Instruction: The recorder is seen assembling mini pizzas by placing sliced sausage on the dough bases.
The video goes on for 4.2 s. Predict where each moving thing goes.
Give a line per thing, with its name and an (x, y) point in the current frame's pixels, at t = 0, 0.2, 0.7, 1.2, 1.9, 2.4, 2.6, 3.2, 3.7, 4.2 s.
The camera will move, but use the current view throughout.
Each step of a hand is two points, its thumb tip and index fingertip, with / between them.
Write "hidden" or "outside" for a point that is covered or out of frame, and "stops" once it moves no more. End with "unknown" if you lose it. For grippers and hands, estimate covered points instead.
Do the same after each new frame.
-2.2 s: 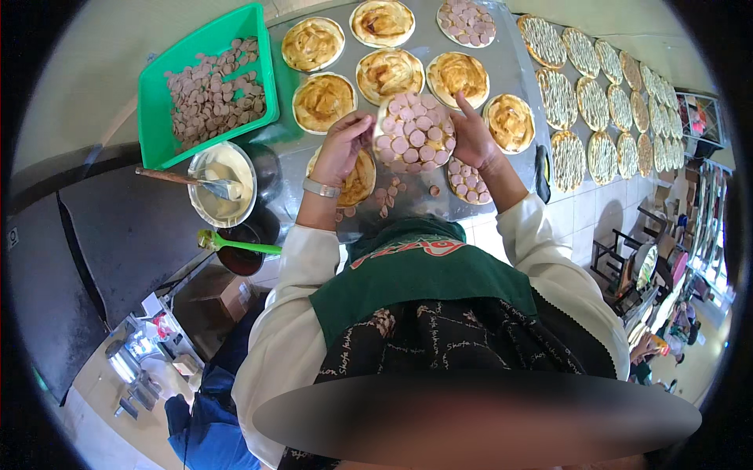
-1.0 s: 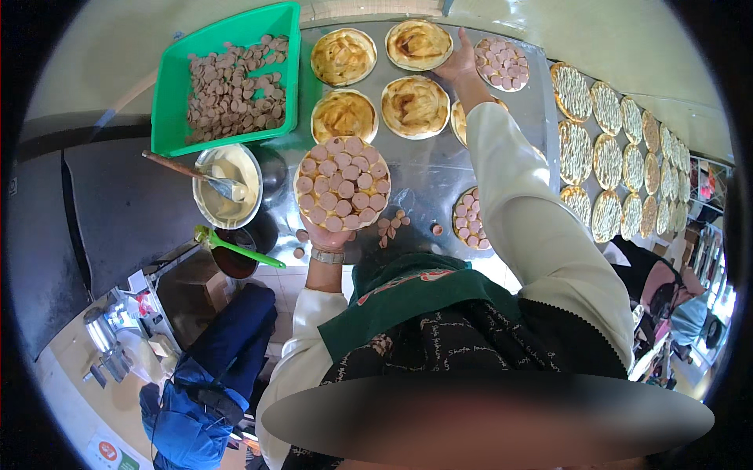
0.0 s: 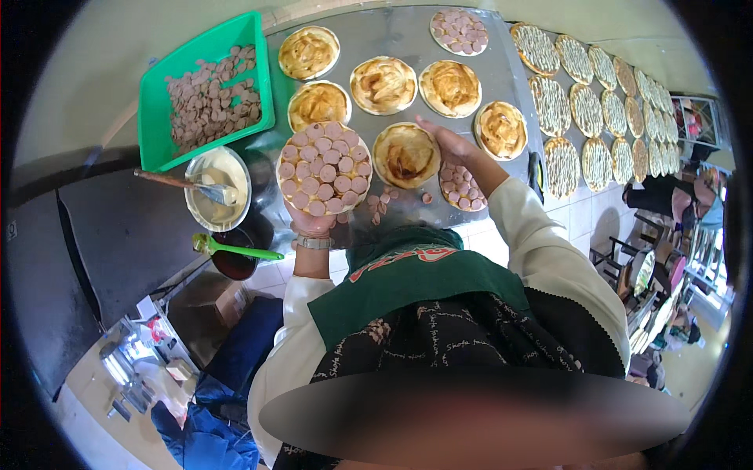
sausage-topped mini pizza: (325, 168) (332, 163) (382, 51) (394, 39) stops
sausage-topped mini pizza: (464, 186) (464, 186) (464, 186) (464, 186) (464, 186) (464, 186) (464, 186) (469, 169) (463, 172) (458, 189)
left hand: (283, 179)/(306, 150) (288, 173)/(312, 146) (348, 48)/(376, 32) (356, 28)/(382, 23) (364, 16)/(389, 19) (349, 36)/(361, 32) (356, 150)/(378, 142) (418, 208)/(431, 210) (449, 204)/(463, 200) (436, 183)/(463, 166)
right hand: (422, 114)/(406, 128) (441, 88)/(439, 99) (501, 47)/(490, 51) (507, 44)/(488, 56) (515, 31)/(495, 42) (462, 81)/(452, 84) (445, 153)/(442, 155) (512, 165)/(497, 172) (509, 158)/(473, 165) (515, 187)/(505, 207)

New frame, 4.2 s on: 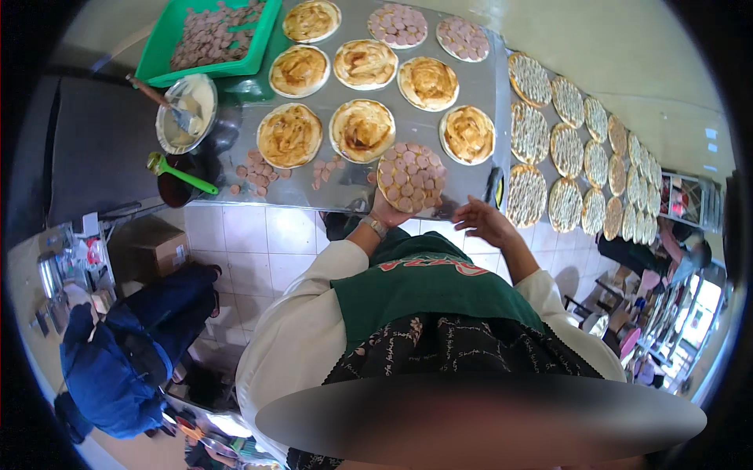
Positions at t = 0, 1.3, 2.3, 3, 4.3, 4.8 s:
sausage-topped mini pizza: (411, 177) hidden (327, 15) stops
sauced pizza base: (312, 20) (311, 25) (457, 172) (431, 189) (424, 182) (424, 182)
right hand: (471, 192)/(456, 211) outside/(315, 17) (509, 163)/(468, 151) (465, 177)/(463, 185) (350, 65)/(359, 64) (209, 51)/(221, 27)

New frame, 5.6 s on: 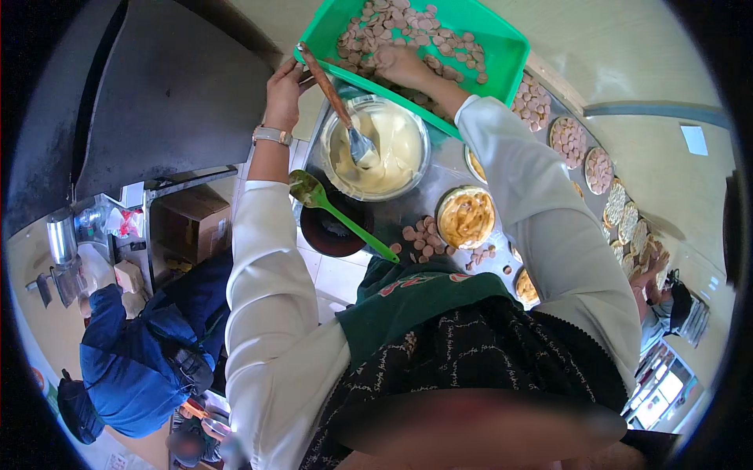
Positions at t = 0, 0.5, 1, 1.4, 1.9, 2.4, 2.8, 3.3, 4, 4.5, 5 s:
handful of sausage slices: (386, 61) (515, 137) (486, 245) (502, 263) stops
left hand: (301, 64)/(306, 56) (263, 122)/(267, 103) (466, 272)/(467, 261) (466, 262)/(467, 251) (478, 271)/(482, 265) (482, 266)/(484, 262) (521, 233)/(524, 226) (541, 221)/(542, 216) (529, 225)/(531, 219) (495, 253)/(501, 245) (485, 253)/(492, 246)
right hand: (378, 68)/(375, 59) (507, 121)/(496, 119) (480, 252)/(486, 234) (503, 259)/(504, 242) (503, 268)/(503, 260) (508, 258)/(508, 252) (545, 229)/(544, 223) (544, 233)/(545, 230) (537, 245)/(538, 243) (532, 252)/(537, 248) (502, 268)/(506, 259)

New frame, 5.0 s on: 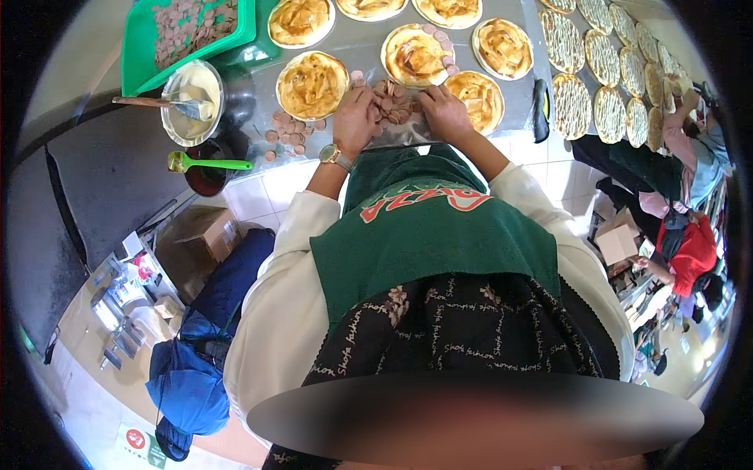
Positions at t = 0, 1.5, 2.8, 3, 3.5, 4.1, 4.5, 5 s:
left hand: (372, 106)/(375, 95) (377, 102)/(376, 95) (391, 106)/(392, 104) (396, 106)/(397, 103) (393, 110)/(395, 105) (401, 94)/(399, 85) (397, 89)/(394, 81) (392, 79)/(386, 73)
right hand: (423, 112)/(418, 100) (442, 77)/(448, 72) (445, 77)/(443, 72) (437, 79)/(435, 75) (444, 82)/(433, 78) (406, 86)/(406, 80) stops

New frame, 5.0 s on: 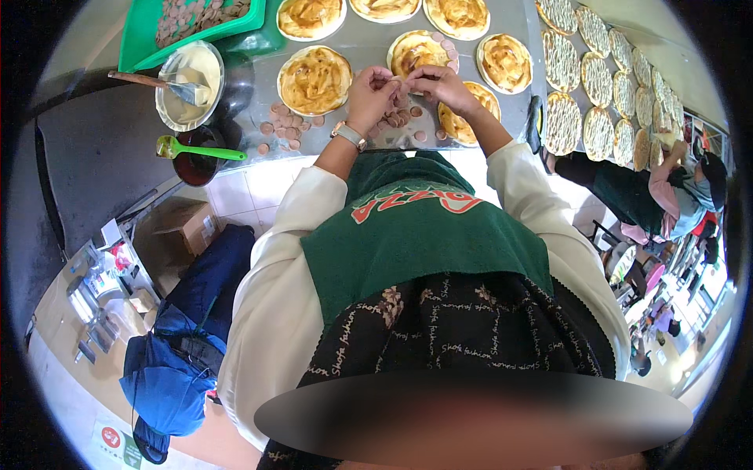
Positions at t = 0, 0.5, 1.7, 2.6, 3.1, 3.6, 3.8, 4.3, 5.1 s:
left hand: (396, 82)/(391, 75) (398, 71)/(393, 65) (377, 103)/(377, 95) (370, 89)/(372, 77) (381, 71)/(388, 60) (399, 71)/(401, 59) (401, 67)/(402, 54) (373, 63)/(373, 54) (381, 90)/(380, 81)
right hand: (411, 87)/(409, 83) (416, 83)/(416, 78) (397, 102)/(384, 90) (400, 53)/(400, 47) (417, 43)/(404, 36) (420, 40)/(412, 30) (417, 36)/(414, 27) (402, 70)/(397, 65) (415, 50)/(416, 43)

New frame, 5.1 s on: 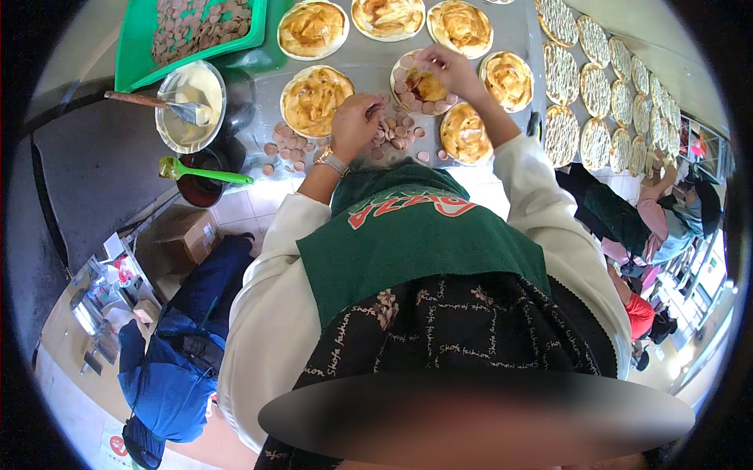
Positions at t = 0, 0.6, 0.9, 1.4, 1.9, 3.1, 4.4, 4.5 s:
left hand: (382, 112)/(381, 102) (397, 94)/(402, 80) (415, 77)/(424, 57) (378, 76)/(382, 62) (367, 104)/(368, 97) (360, 101)/(361, 95) (372, 101)/(369, 98) (373, 101)/(370, 98)
right hand: (416, 68)/(417, 61) (444, 54)/(440, 48) (446, 64)/(437, 55) (433, 78)/(416, 66) (398, 98)/(402, 92) (415, 85)/(416, 79) (445, 74)/(447, 66) (446, 77)/(448, 70)

